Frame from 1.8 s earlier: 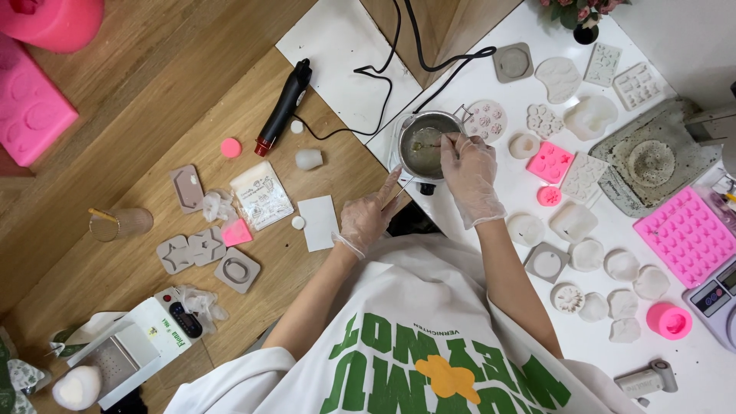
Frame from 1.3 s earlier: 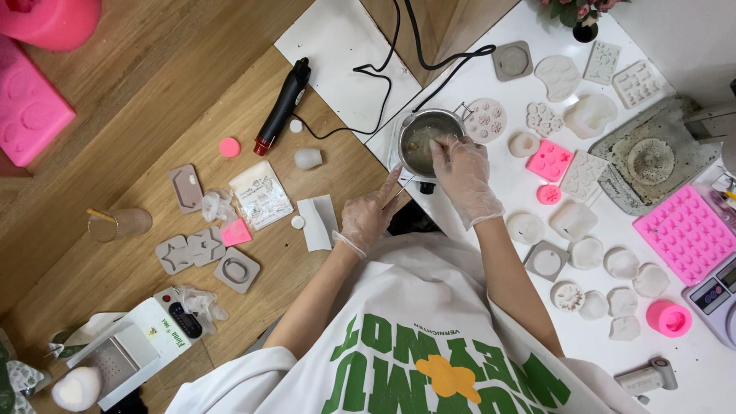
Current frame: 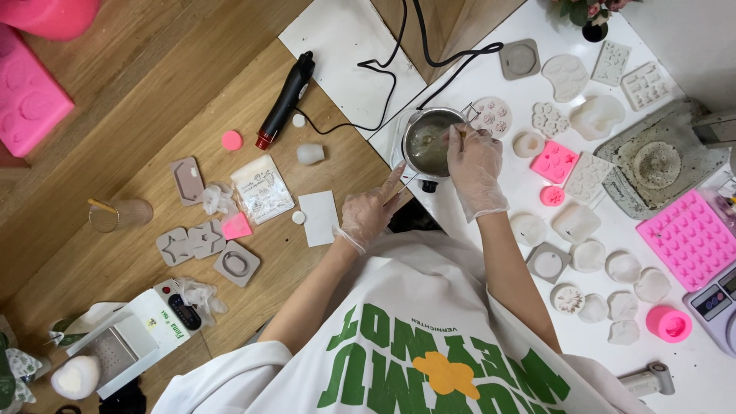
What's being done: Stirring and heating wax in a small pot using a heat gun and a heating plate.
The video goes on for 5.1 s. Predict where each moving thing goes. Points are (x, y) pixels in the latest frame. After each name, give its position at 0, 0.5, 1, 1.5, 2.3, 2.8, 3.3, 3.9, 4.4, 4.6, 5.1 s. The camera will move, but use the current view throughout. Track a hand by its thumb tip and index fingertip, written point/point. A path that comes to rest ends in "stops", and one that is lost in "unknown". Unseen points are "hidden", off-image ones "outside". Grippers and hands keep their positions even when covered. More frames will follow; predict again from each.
thin gold stirring spoon: (446, 136) (455, 152) (459, 157) (463, 146) (463, 137) (466, 134) (461, 136) (461, 132) (466, 136) (465, 141) (459, 142)
right hand: (449, 130)/(451, 133) (460, 146)/(463, 150) (472, 149)/(464, 154) (476, 135)/(467, 142) (459, 131)/(464, 133) (463, 124)/(470, 129) (462, 126)/(465, 130) (460, 132)/(460, 137) (462, 133)/(459, 140) (469, 132)/(460, 139) (461, 130)/(460, 140)

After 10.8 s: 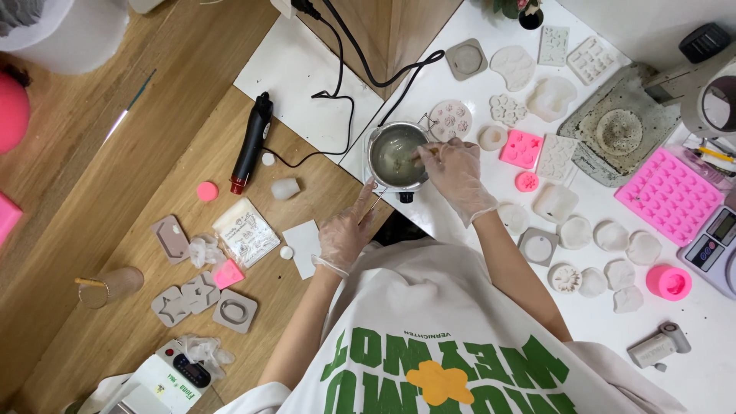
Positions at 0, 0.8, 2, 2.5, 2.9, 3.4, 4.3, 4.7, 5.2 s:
black heat gun with red nozzle: (252, 143) (252, 143) (252, 143) (252, 143) (252, 143) (249, 140) (228, 151) (232, 162) (298, 165)
thin gold stirring spoon: (425, 153) (420, 150) (365, 171) (341, 210) (316, 219) stops
left hand: (370, 215)/(371, 183) (371, 216)/(372, 182) (364, 216)/(344, 177) (323, 232)/(302, 209) (292, 220)/(277, 204) (258, 165)/(236, 148) (218, 177)/(238, 147) (240, 174)/(249, 169) (311, 234)/(298, 183)
right hand: (418, 145)/(424, 149) (423, 146)/(430, 145) (436, 136)/(447, 130) (443, 168)/(452, 168) (456, 180)/(456, 189) (495, 198)/(492, 206) (395, 197)/(392, 195) (344, 203)/(337, 199) (322, 126)/(268, 108)

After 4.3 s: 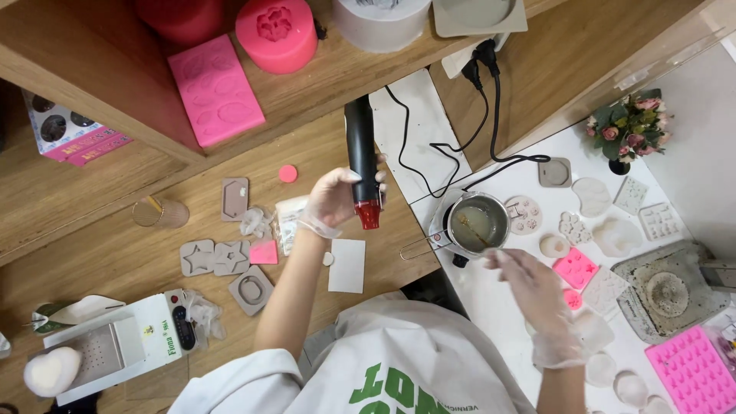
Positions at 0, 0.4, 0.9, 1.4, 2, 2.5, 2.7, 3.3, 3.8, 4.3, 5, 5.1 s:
black heat gun with red nozzle: (362, 155) (371, 167) (457, 199) (426, 214) (417, 209) (408, 188) (401, 193) (454, 195) (467, 203) (474, 206) stops
left hand: (357, 175)/(379, 157) (389, 182)/(390, 180) (460, 261)/(460, 213) (450, 259)/(441, 228) (456, 262)/(442, 220) (416, 224)/(419, 191) (440, 207)/(417, 175) (481, 206)/(472, 183) (494, 214)/(481, 191) (502, 218)/(483, 193) stops
right hand: (500, 258)/(489, 255) (463, 244)/(449, 238) (532, 182)/(473, 147) (464, 151)/(416, 157) (446, 149)/(415, 155) (530, 176)/(496, 147) (550, 219)/(549, 212) (504, 265)/(511, 262) (503, 265)/(506, 262) stops

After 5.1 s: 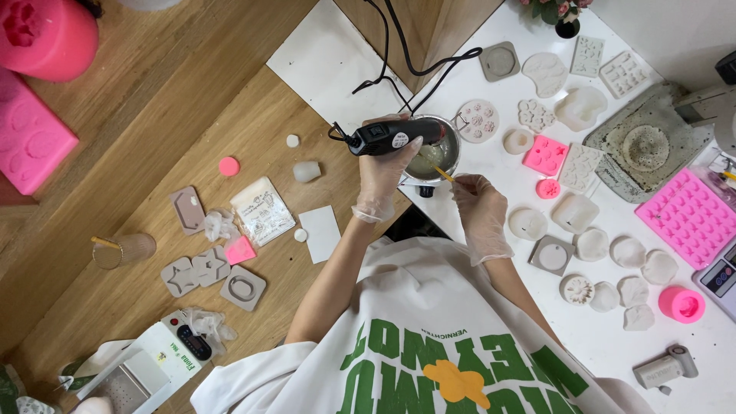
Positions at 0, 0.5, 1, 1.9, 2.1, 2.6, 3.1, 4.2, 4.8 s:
black heat gun with red nozzle: (398, 136) (402, 137) (408, 138) (412, 138) (412, 138) (406, 134) (423, 177) (442, 174) (459, 114)
left hand: (426, 141)/(399, 123) (429, 141)/(402, 123) (436, 147)/(410, 125) (438, 148)/(417, 124) (438, 148)/(422, 124) (433, 141)/(411, 117) (437, 186)/(437, 157) (445, 179)/(459, 162) (463, 141)/(465, 98)

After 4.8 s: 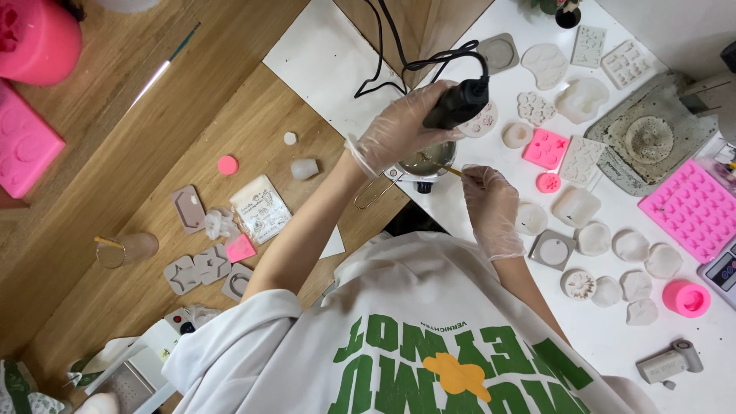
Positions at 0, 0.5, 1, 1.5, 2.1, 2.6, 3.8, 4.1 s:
black heat gun with red nozzle: (453, 108) (474, 92) (442, 93) (424, 90) (426, 117) (430, 120) (429, 111) (428, 112)
thin gold stirring spoon: (449, 168) (452, 167) (454, 148) (458, 141) (463, 137) stops
left hand: (457, 135)/(459, 92) (464, 122)/(473, 76) (456, 115)/(448, 72) (446, 112)/(434, 69) (450, 139)/(431, 103) (458, 140)/(434, 115) (457, 133)/(436, 105) (455, 134)/(433, 104)
right hand: (464, 177)/(465, 174) (469, 176)/(471, 170) (481, 149)/(481, 142) (480, 139)/(481, 134) (482, 134)/(485, 130) stops

